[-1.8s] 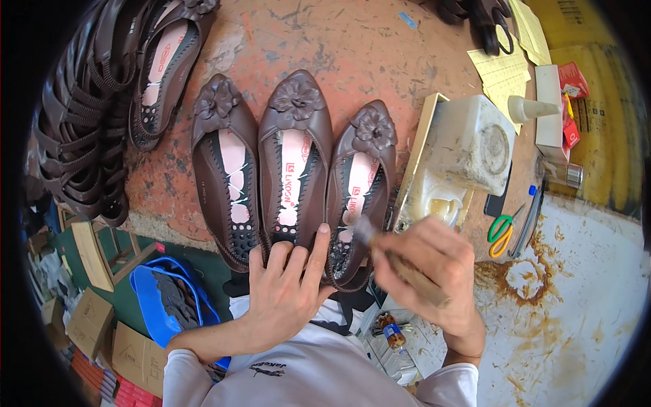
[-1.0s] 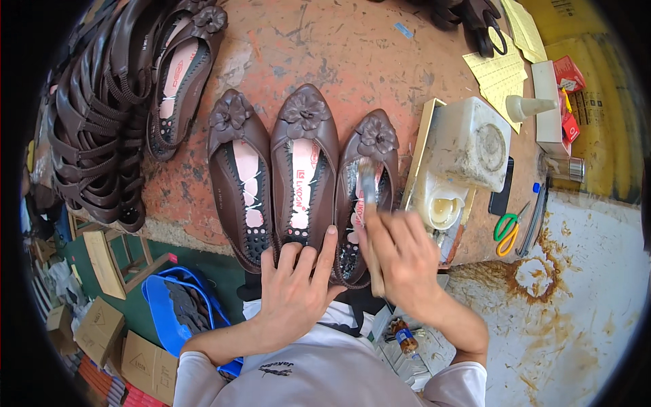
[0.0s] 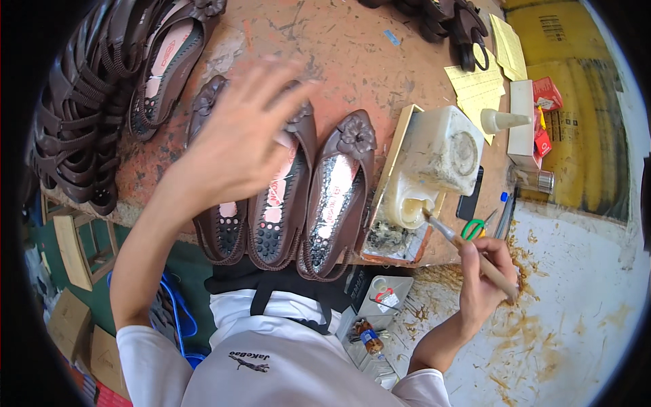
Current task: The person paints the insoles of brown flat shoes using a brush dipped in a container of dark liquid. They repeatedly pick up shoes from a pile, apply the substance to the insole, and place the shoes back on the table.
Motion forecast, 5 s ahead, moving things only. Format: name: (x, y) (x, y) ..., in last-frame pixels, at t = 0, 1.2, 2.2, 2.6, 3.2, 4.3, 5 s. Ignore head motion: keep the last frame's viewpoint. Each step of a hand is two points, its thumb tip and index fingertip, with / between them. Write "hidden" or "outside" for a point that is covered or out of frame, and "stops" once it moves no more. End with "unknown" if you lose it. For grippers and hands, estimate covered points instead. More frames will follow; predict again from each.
wooden-handled glue brush: (470, 254) (412, 264) (300, 191) (294, 188) (439, 241) (296, 239) (262, 230)
brown flat shoe with flower: (217, 193) (220, 164) stops
left hand: (259, 132)/(299, 89) (275, 279)/(242, 209) (275, 279)/(248, 213) (272, 278)/(247, 212) (250, 264)/(252, 247) (251, 274)/(198, 213) (255, 275)/(193, 208)
right hand: (465, 246)/(470, 247) (414, 275)/(426, 241) (297, 182)/(295, 164) (290, 195)/(289, 165) (442, 237)/(445, 231) (292, 250)/(297, 220) (257, 231)/(248, 216)

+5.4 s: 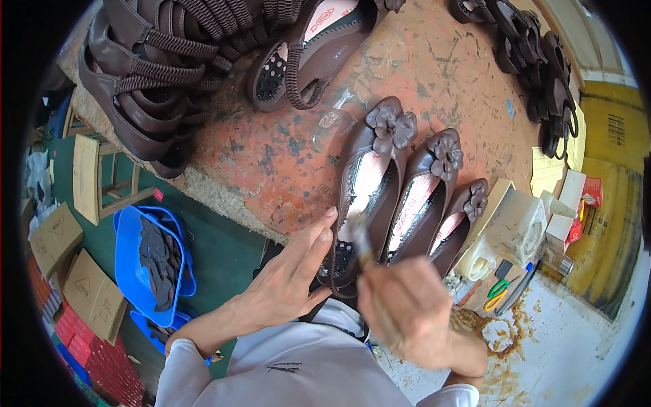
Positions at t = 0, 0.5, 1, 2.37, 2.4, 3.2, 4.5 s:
wooden-handled glue brush: (371, 275) (455, 306) (505, 308) (499, 300) (496, 299) (472, 311) (488, 322)
brown flat shoe with flower: (455, 224) (455, 224) (438, 237) hidden hidden hidden hidden
brown flat shoe with flower: (419, 200) (419, 200) (410, 186) hidden hidden hidden hidden
brown flat shoe with flower: hidden hidden hidden hidden hidden (350, 13) (376, 117)
left hand: (336, 289)/(328, 226) (338, 285)/(341, 217) (400, 248)/(389, 237) (394, 33)/(371, 14) (367, 9)/outside outside (397, 114)/(427, 70)
right hand: (367, 285)/(371, 264) (454, 296)/(460, 285) (506, 314)/(508, 306) (503, 311)/(506, 297) (498, 310)/(503, 297) (476, 315)/(479, 305) (483, 331)/(493, 323)

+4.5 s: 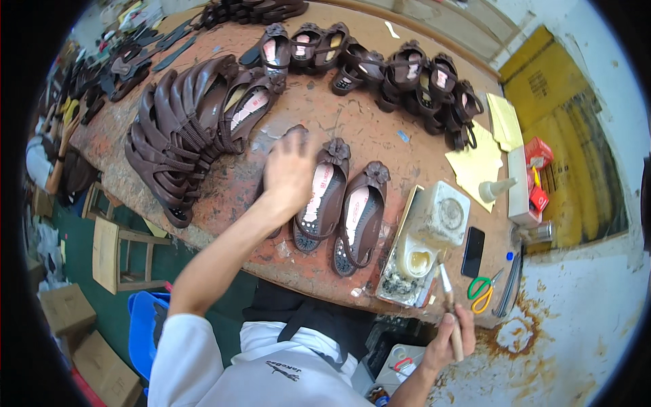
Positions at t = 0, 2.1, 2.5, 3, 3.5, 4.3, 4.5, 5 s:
wooden-handled glue brush: (450, 305) (362, 296) (370, 273) (364, 259) (449, 280) (451, 287) (434, 282) (327, 282)
brown flat shoe with flower: (283, 178) (278, 211) stops
left hand: (305, 175)/(312, 139) (321, 312)/(326, 269) (321, 313)/(328, 269) (320, 314)/(327, 269) (313, 319)/(315, 280) (294, 304)/(291, 250) stops
right hand: (449, 315)/(457, 305) (355, 301)/(351, 289) (364, 268)/(364, 256) (358, 263)/(363, 243) (447, 275)/(448, 270) (442, 287)/(446, 286) (444, 283)/(449, 274) (321, 285)/(315, 274)

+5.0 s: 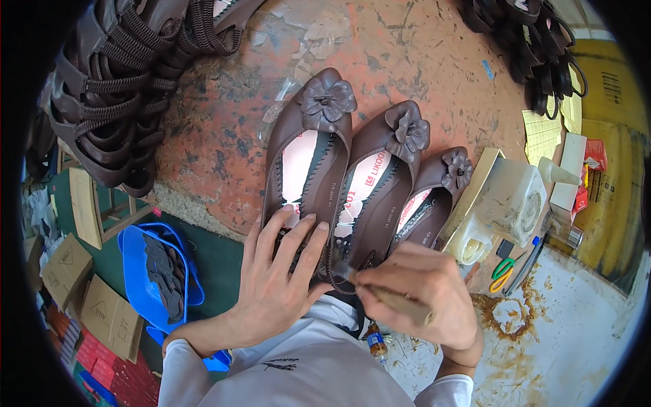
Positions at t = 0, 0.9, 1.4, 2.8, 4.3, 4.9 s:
wooden-handled glue brush: (381, 293) (388, 238) (508, 293) (380, 265) (381, 300) (512, 288)
brown flat shoe with flower: (429, 203) (429, 203) (429, 203) (429, 203) (429, 203) (424, 223)
brown flat shoe with flower: (374, 188) (374, 188) (374, 188) (374, 188) (374, 188) (385, 180)
brown flat shoe with flower: (307, 163) (307, 163) (307, 163) (307, 163) (307, 163) (320, 176)
left hand: (323, 290)/(324, 226) (318, 287)/(319, 227) (303, 271)/(317, 238) (304, 287)/(293, 226) (310, 285)/(297, 218) (387, 239)/(373, 228)
right hand: (371, 293)/(365, 278) (380, 238)/(388, 214) (504, 284)/(508, 276) (372, 264)/(378, 241) (369, 293)/(382, 276) (520, 299)/(522, 281)

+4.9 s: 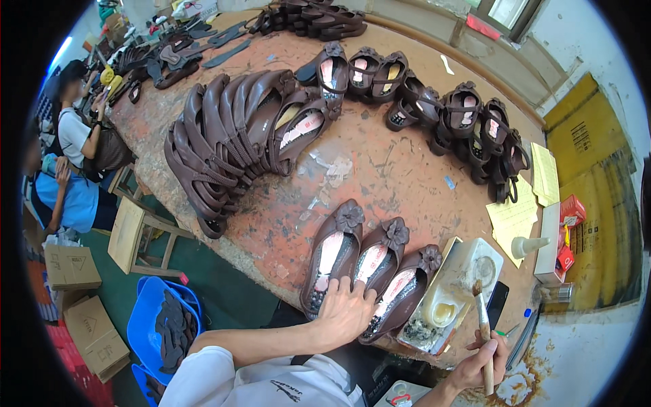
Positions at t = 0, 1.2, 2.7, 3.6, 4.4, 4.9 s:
wooden-handled glue brush: (484, 338) (478, 339) (456, 357) (470, 357) (473, 331) (489, 345)
brown flat shoe with flower: (331, 256) (268, 94) hidden hidden hidden hidden
brown flat shoe with flower: hidden hidden (402, 258) (401, 271) (395, 288) (395, 288)
brown flat shoe with yellow insole: hidden hidden (365, 215) (373, 236) (362, 259) (362, 259)
brown flat shoe with flower: hidden hidden (333, 191) (340, 222) (322, 245) (322, 245)
left hand: (374, 305)/(364, 298) (243, 91)/(242, 92) (316, 175)/(322, 169) (346, 313)/(362, 295) (340, 345)/(367, 314) (343, 346)/(370, 311)
right hand: (493, 344)/(495, 332) (481, 342)/(484, 334) (457, 362)/(464, 352) (469, 350)/(476, 348) (466, 322)/(466, 328) (494, 336)/(490, 340)

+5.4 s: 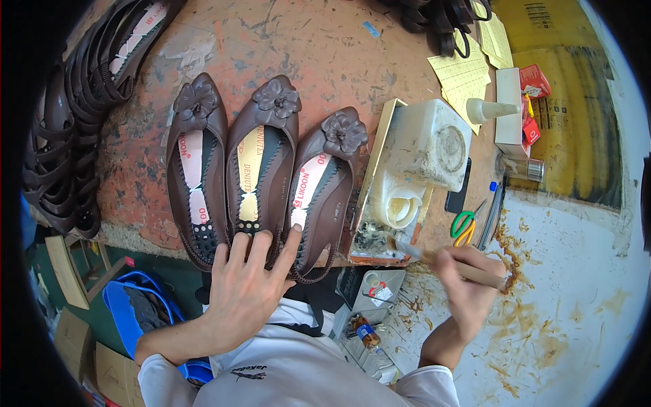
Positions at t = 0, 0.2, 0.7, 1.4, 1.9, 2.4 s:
wooden-handled glue brush: (450, 265) (530, 274) (353, 247) (349, 213) (320, 242) (428, 243)
left hand: (285, 286)/(297, 231) (284, 289)/(297, 233) (282, 288)/(287, 230) (280, 289)/(288, 231) (280, 288)/(288, 227) (271, 291)/(272, 244)
right hand: (440, 255)/(442, 259) (558, 279)/(543, 271) (337, 253)/(339, 236) (341, 205)/(348, 188) (314, 249)/(315, 223) (418, 234)/(423, 231)

